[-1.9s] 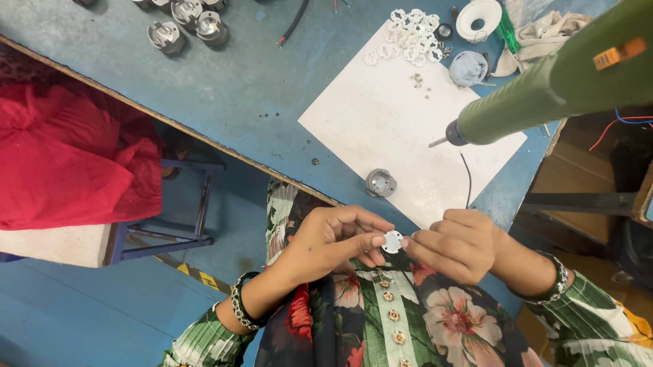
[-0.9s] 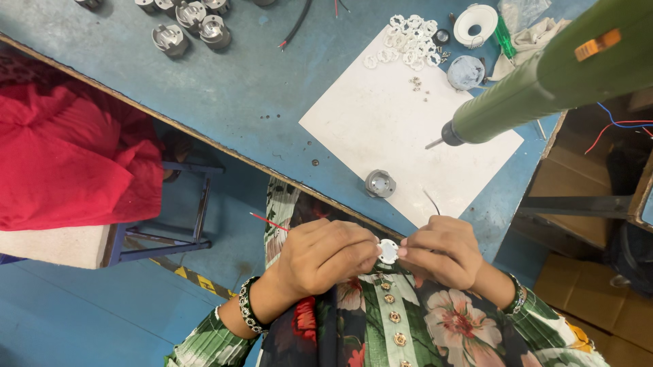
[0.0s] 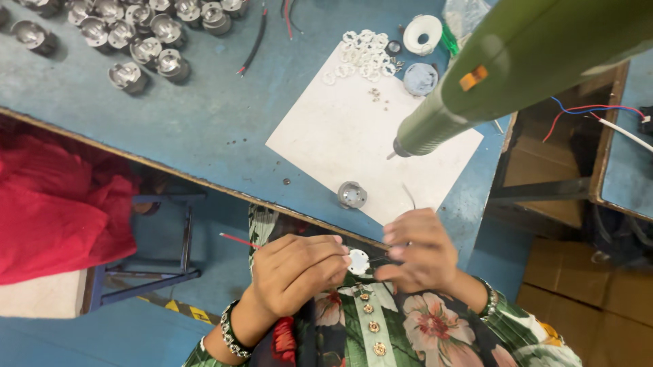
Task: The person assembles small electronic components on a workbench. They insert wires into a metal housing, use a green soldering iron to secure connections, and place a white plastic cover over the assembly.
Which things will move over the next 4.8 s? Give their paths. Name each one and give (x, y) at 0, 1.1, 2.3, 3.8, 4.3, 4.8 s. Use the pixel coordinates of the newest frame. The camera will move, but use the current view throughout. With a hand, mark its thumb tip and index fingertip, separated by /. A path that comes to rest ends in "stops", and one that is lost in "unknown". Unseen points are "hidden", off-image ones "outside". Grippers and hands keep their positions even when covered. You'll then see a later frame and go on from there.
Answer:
white round LED board with red and black wires: (358, 262) (342, 256) (337, 258) (357, 254) stops
left hand: (343, 256)/(342, 257) (333, 257)/(322, 252) (328, 254)/(319, 255) (347, 255)/(338, 252) stops
right hand: (374, 269)/(400, 254) (434, 85)/(444, 62) (452, 75)/(459, 66) (407, 247)/(411, 240) (404, 252)/(407, 248) (403, 254)/(399, 251)

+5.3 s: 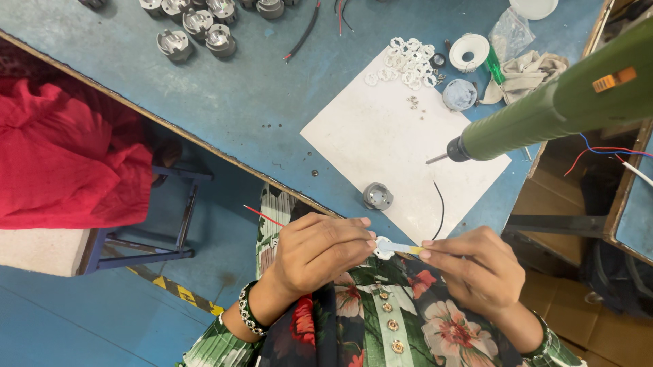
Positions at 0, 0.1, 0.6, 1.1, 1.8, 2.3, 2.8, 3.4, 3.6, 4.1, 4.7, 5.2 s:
white round LED board with red and black wires: (384, 248) (383, 250) (383, 252) (381, 249) (377, 251) (369, 243) (388, 241) (388, 235) (385, 226) (378, 196) (372, 193) (373, 190)
thin paste applicator strip: (403, 248) (403, 249) (407, 248) (488, 261) hidden hidden hidden (475, 107) stops
left hand: (371, 248)/(368, 243) (371, 250)/(369, 244) (371, 250)/(368, 246) (370, 250)/(367, 244) (368, 251)/(365, 243) (358, 238)/(354, 235) (378, 241)/(374, 237) (373, 237)/(375, 229) (372, 227)/(373, 219) (370, 199)/(370, 193) (368, 203)/(365, 199) (358, 207)/(362, 198)
right hand: (432, 252)/(426, 250) (436, 250)/(427, 249) (434, 252)/(432, 252) (517, 253)/(521, 256) (479, 105)/(492, 87) (484, 175)/(486, 175) (397, 245)/(408, 239) (396, 240)/(401, 234) (396, 233)/(400, 229) (387, 196)/(391, 192) (377, 190)/(384, 187) (380, 188)/(385, 183)

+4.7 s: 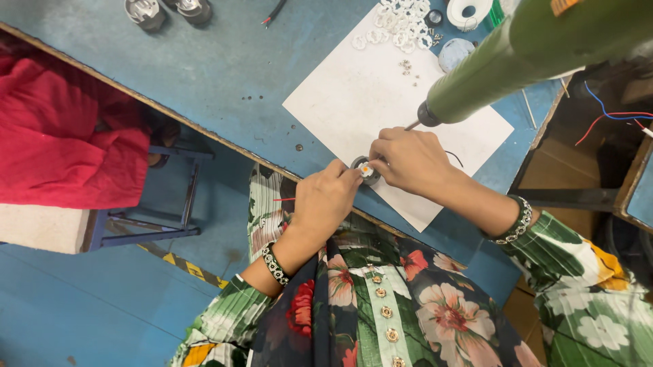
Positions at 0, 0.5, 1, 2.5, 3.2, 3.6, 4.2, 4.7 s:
white round LED board with red and black wires: (365, 169) (366, 166) (373, 169) (374, 174) (377, 201) (377, 199) (370, 187) (365, 177)
left hand: (360, 180)/(357, 176) (350, 185)/(354, 175) (368, 194)/(354, 162) (367, 174)/(355, 168) (366, 203)/(355, 194) (368, 208)/(357, 196) (360, 189)/(348, 185) (358, 177)/(343, 178)
right hand: (371, 165)/(378, 162) (373, 163)/(380, 158) (385, 169)/(385, 162) (384, 176)/(390, 173) (391, 201)/(399, 198) (392, 202)/(399, 195) (381, 197)/(387, 189) (378, 181)/(382, 177)

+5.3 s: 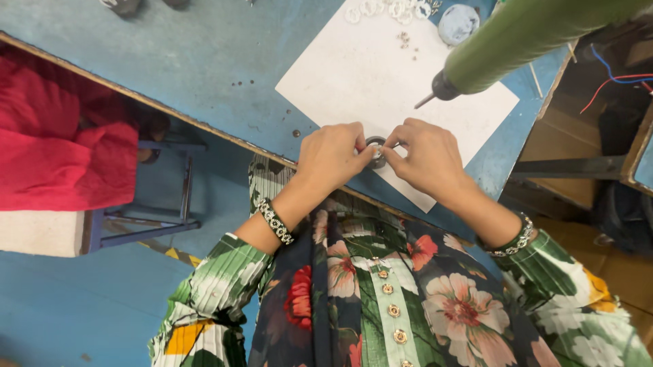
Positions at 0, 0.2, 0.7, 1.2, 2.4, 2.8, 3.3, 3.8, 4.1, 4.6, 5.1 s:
left hand: (374, 151)/(356, 151) (374, 152)/(360, 151) (370, 153)/(355, 145) (368, 151)/(358, 137) (367, 149)/(361, 136) (370, 149)/(364, 133) (365, 157)/(365, 136) (368, 150)/(361, 131) (369, 148)/(364, 134) (367, 155)/(357, 140) (357, 173)/(365, 168)
right hand: (384, 152)/(390, 149) (385, 152)/(390, 152) (385, 151)/(388, 152) (383, 150)/(389, 150) (385, 150)/(389, 152) (394, 157)/(389, 159) (391, 157)/(381, 159) (384, 159)/(386, 157) (377, 172)/(380, 150) (376, 184)/(381, 159) (380, 184)/(382, 161)

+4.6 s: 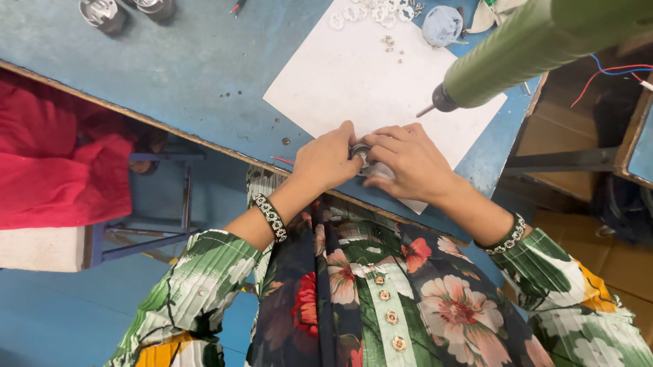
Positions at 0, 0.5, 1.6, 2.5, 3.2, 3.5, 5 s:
white round LED board with red and black wires: (361, 156) hidden (364, 169) (364, 171) (362, 174) stops
grey round metal housing: (363, 159) (368, 165) (366, 173) (367, 176) (366, 179) (365, 179) (361, 175)
left hand: (359, 157)/(348, 143) (348, 176)/(356, 171) (351, 191)/(359, 179) (349, 184)/(360, 176) (346, 185)/(359, 179) (346, 194)/(360, 180) (344, 180)/(346, 176)
right hand: (369, 186)/(372, 160) (374, 186)/(374, 163) (358, 186)/(369, 152) (364, 187)/(367, 155) (362, 192)/(362, 159) (364, 190)/(360, 162) (357, 190)/(362, 176)

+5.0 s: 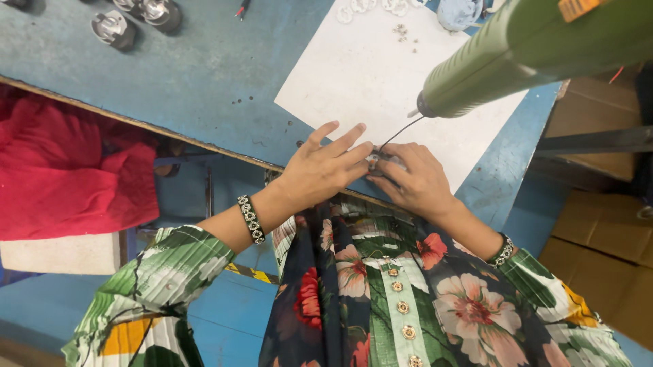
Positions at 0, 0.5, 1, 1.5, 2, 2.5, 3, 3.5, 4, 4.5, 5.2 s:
white round LED board with red and black wires: (372, 160) (374, 159) (372, 158) (373, 159) (373, 156) (374, 151) (376, 153) (374, 153) (374, 152) stops
green electric screwdriver: (531, 49) (531, 49) (531, 49) (531, 49) (531, 49) (531, 49) (531, 49) (531, 49) (531, 49) (531, 49) (551, 112)
left hand: (358, 168)/(360, 164) (357, 174)/(363, 167) (361, 173)/(371, 163) (360, 174)/(369, 167) (361, 174)/(373, 161) stops
right hand: (373, 177)/(377, 163) (375, 178)/(378, 163) (375, 173)/(391, 148) (377, 176)/(392, 151) (433, 105)/(437, 96) (422, 52)/(427, 47) (478, 110)/(474, 103) (425, 107)/(427, 95) (415, 107)/(419, 98) (515, 122)/(582, 2) (641, 183)/(544, 48)

